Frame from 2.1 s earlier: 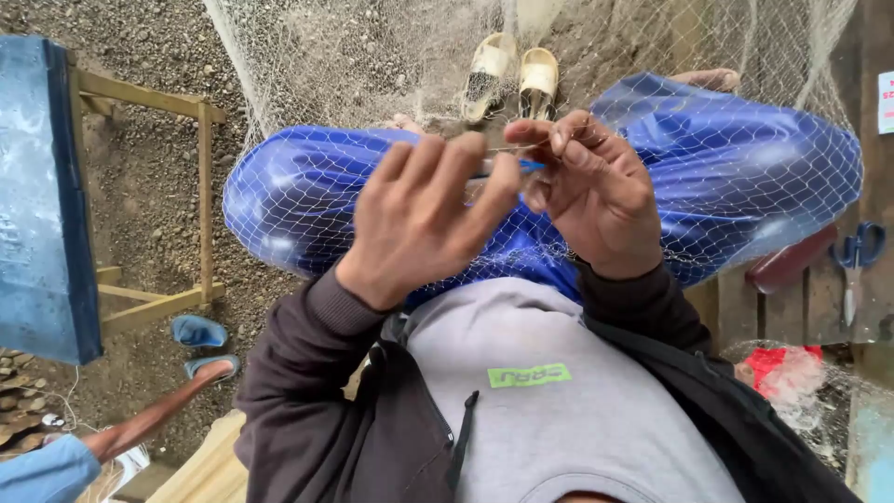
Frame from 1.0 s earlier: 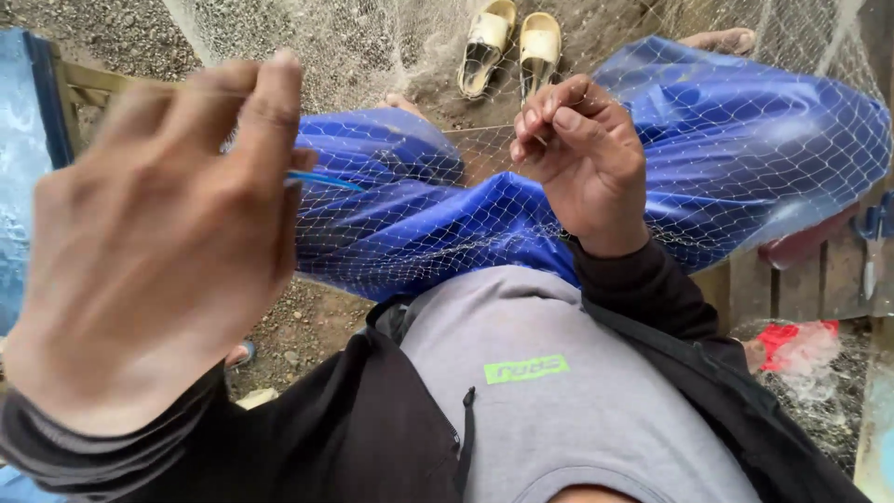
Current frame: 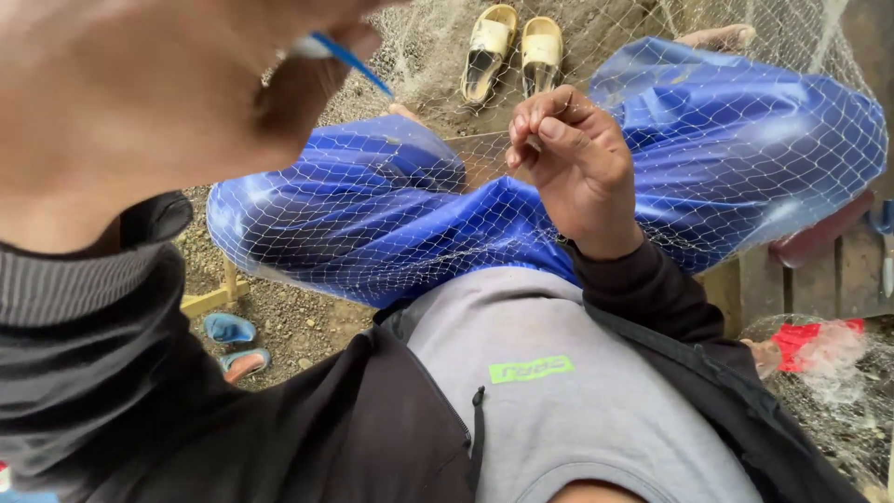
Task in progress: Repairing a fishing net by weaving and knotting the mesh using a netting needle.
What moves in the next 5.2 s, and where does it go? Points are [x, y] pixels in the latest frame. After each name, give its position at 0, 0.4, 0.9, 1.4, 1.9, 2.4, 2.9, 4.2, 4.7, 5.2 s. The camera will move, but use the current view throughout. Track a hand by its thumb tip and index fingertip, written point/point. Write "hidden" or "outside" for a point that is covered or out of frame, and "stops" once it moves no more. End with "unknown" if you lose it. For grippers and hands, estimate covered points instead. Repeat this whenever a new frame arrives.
blue netting needle: [319, 46] [295, 147] [433, 254] [502, 308] [512, 308] [459, 320] [430, 231] [480, 159] [510, 173] [355, 471]
white mesh fishing net: [511, 165] [514, 169] [507, 178] [503, 188] [504, 187] [519, 182] [505, 197] [518, 193] [511, 190] [508, 189]
left hand: [314, 62]/[375, 16] [305, 155]/[370, 110] [425, 295]/[443, 292] [508, 278]/[517, 264] [516, 274]/[535, 259] [447, 291]/[485, 252] [436, 241]/[429, 219] [485, 169]/[494, 149] [534, 207]/[482, 173] [389, 457]/[380, 442]
right hand: [540, 125]/[540, 128] [540, 130]/[536, 133] [524, 149]/[521, 149] [531, 169]/[529, 174] [542, 164]/[534, 164] [550, 141]/[538, 129] [536, 143]/[532, 151] [555, 154]/[545, 154] [528, 160]/[528, 160] [538, 130]/[535, 126]

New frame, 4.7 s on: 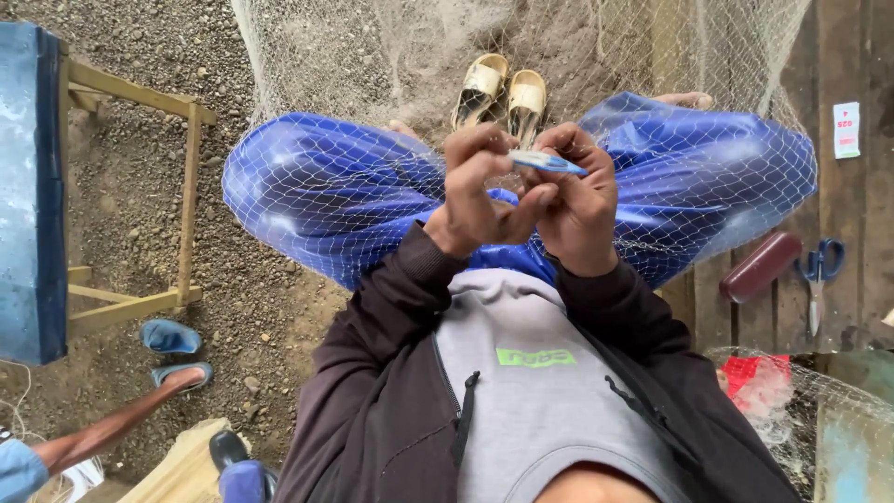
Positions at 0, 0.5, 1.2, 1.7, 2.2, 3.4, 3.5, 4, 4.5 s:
blue netting needle: [528, 159] [383, 397] [227, 367] [412, 306] [420, 299] [72, 276] [236, 280] [475, 217] [497, 149]
white mesh fishing net: [524, 179] [523, 176] [524, 168] [505, 177] [498, 176] [512, 177] [511, 176] [508, 168] [515, 177]
left hand: [546, 192]/[503, 158] [420, 382]/[405, 375] [52, 441]/[112, 424] [400, 291]/[429, 263] [402, 281]/[432, 262] [113, 246]/[128, 216] [245, 296]/[243, 254] [446, 212]/[478, 196] [465, 163]/[489, 135]
right hand: [543, 152]/[542, 154] [556, 126]/[554, 122] [573, 129]/[570, 135] [563, 172]/[560, 181] [531, 181]/[532, 188] [560, 172]/[562, 172] [558, 170]/[563, 171] [543, 153]/[550, 157] [556, 158]/[561, 166]

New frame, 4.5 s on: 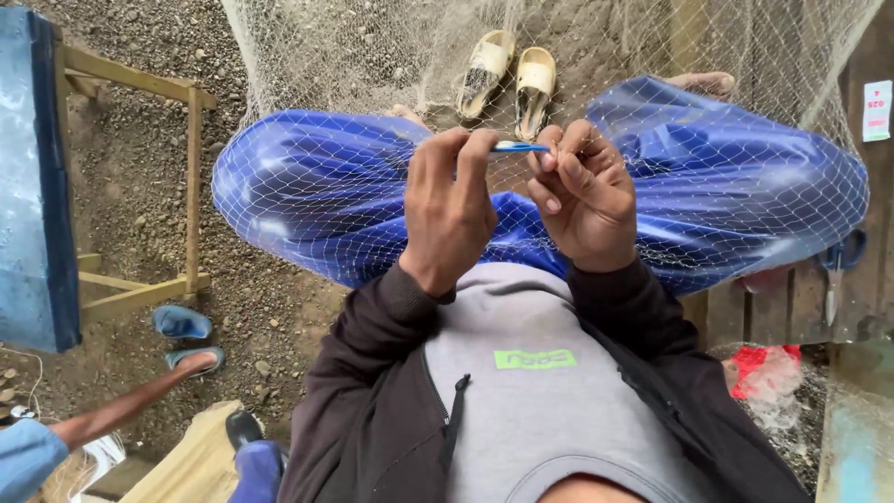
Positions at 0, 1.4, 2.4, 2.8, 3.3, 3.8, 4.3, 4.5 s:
blue netting needle: [503, 145] [525, 147] [537, 164] [532, 144] [475, 313] [468, 115] [491, 299] [498, 349]
white mesh fishing net: [522, 175] [538, 184] [523, 180] [534, 171] [536, 168] [561, 205] [541, 167] [531, 168]
left hand: [469, 161]/[494, 131] [520, 197]/[538, 179] [509, 147]/[531, 134] [517, 206]/[539, 185] [517, 350]/[527, 328] [555, 126]/[550, 139] [556, 257]/[545, 259] [526, 366]/[513, 294]
right hand: [566, 154]/[571, 162] [550, 163]/[558, 171] [547, 175]/[551, 179] [554, 165]/[561, 170] [559, 143]/[570, 156] [561, 150]/[563, 154] [563, 140]/[570, 152] [552, 141]/[565, 149]

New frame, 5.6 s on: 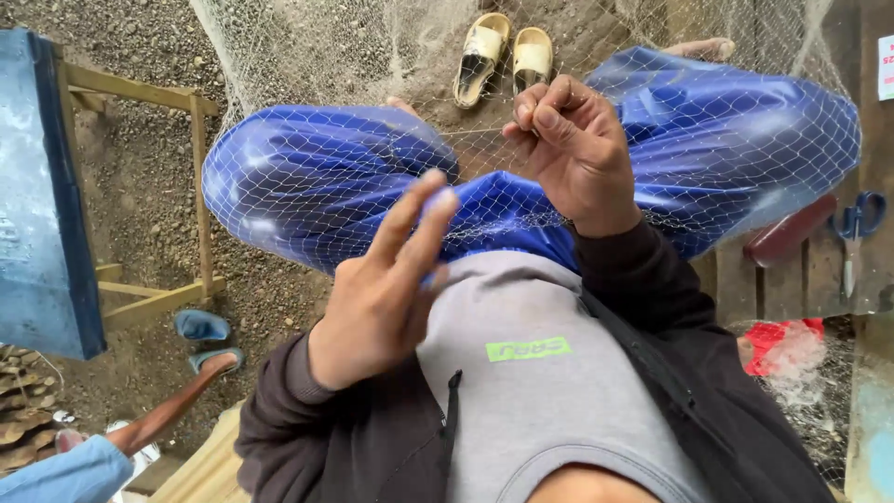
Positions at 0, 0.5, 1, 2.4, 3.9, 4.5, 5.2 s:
blue netting needle: [427, 279] [501, 327] hidden hidden [451, 286] [433, 291] [258, 310]
white mesh fishing net: [506, 151] [502, 152] [505, 161] [504, 173] [499, 167] [502, 167] [514, 153]
left hand: [442, 261]/[446, 200] [492, 297]/[518, 292] [468, 263]/[474, 255] [428, 266]/[426, 266] [440, 266]/[449, 251] [424, 267]/[450, 249] [274, 336]/[258, 301]
right hand: [539, 113]/[545, 120] [533, 127]/[536, 130] [537, 161]/[541, 173] [540, 176]/[547, 189] [545, 139]/[538, 148] [535, 149]/[536, 160] [558, 124]/[559, 126]

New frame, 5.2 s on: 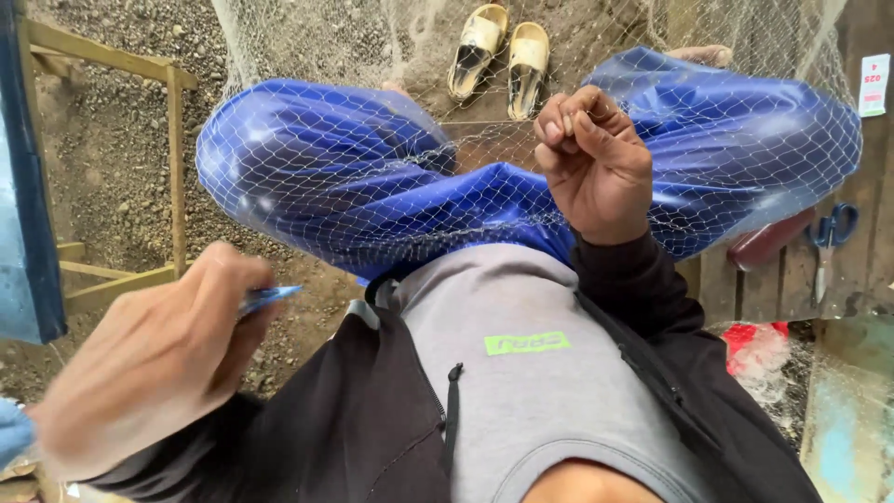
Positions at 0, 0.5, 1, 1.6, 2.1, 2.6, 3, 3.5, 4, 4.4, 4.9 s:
blue netting needle: [254, 298] [347, 256] [445, 213] [541, 141] [536, 136] [476, 166] [425, 249] [334, 399] [198, 351] [439, 261] [461, 274]
white mesh fishing net: [528, 147] [538, 145] [529, 146] [534, 168] [505, 147] [532, 150] [539, 145] [523, 147] [516, 145] [524, 148] [510, 154]
left hand: [271, 325]/[255, 288] [97, 322]/[52, 332] [379, 209]/[421, 195] [535, 153]/[544, 123] [531, 179]/[546, 179] [491, 170]/[504, 164] [528, 171]/[530, 181] [403, 410]/[409, 363] [222, 377]/[218, 311] [429, 264]/[450, 205] [449, 253]/[473, 228]
right hand: [574, 120]/[576, 121] [577, 110]/[579, 111] [568, 126]/[571, 128] [575, 135]/[570, 142] [555, 128]/[551, 134] [569, 108]/[571, 118] [573, 108]/[575, 117] [558, 99]/[564, 106] [557, 95]/[563, 96] [560, 101]/[565, 102] [537, 143]/[538, 150]

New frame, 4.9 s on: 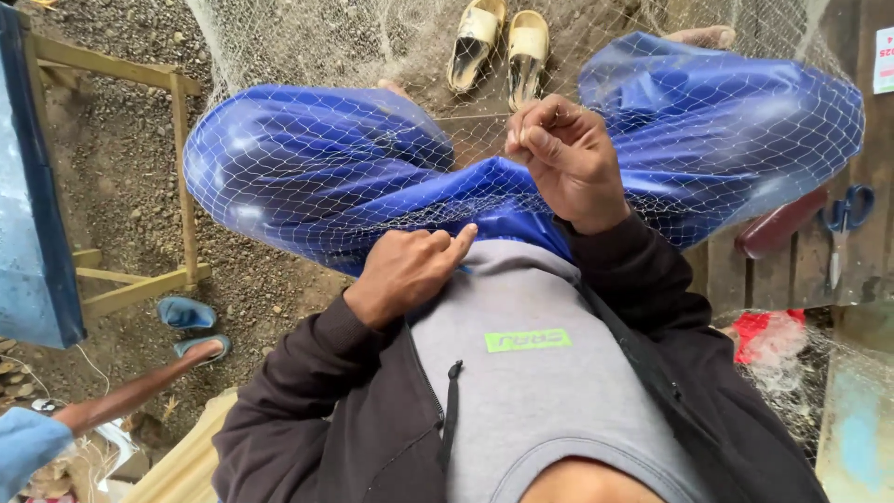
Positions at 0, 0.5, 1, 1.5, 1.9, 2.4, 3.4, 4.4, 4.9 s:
blue netting needle: [460, 270] [410, 283] [332, 303] [73, 375] [483, 100] [494, 98] [529, 113] [381, 105] [150, 93]
white mesh fishing net: [503, 147] [489, 155] [498, 143] [506, 144] [505, 138] [510, 139] [526, 180] [513, 141] [509, 143]
left hand: [447, 249]/[470, 224] [434, 254]/[456, 225] [321, 293]/[367, 241] [130, 375]/[170, 338] [462, 111]/[473, 82] [465, 97]/[483, 65] [532, 141]/[528, 129] [357, 101]/[349, 111] [225, 76]/[212, 84]
right hand: [526, 134]/[528, 142] [523, 148]/[523, 159] [549, 126]/[546, 137] [558, 114]/[551, 127] [562, 101]/[551, 114] [557, 104]/[552, 113] [549, 108]/[540, 107] [549, 90]/[550, 105] [554, 92]/[548, 101]

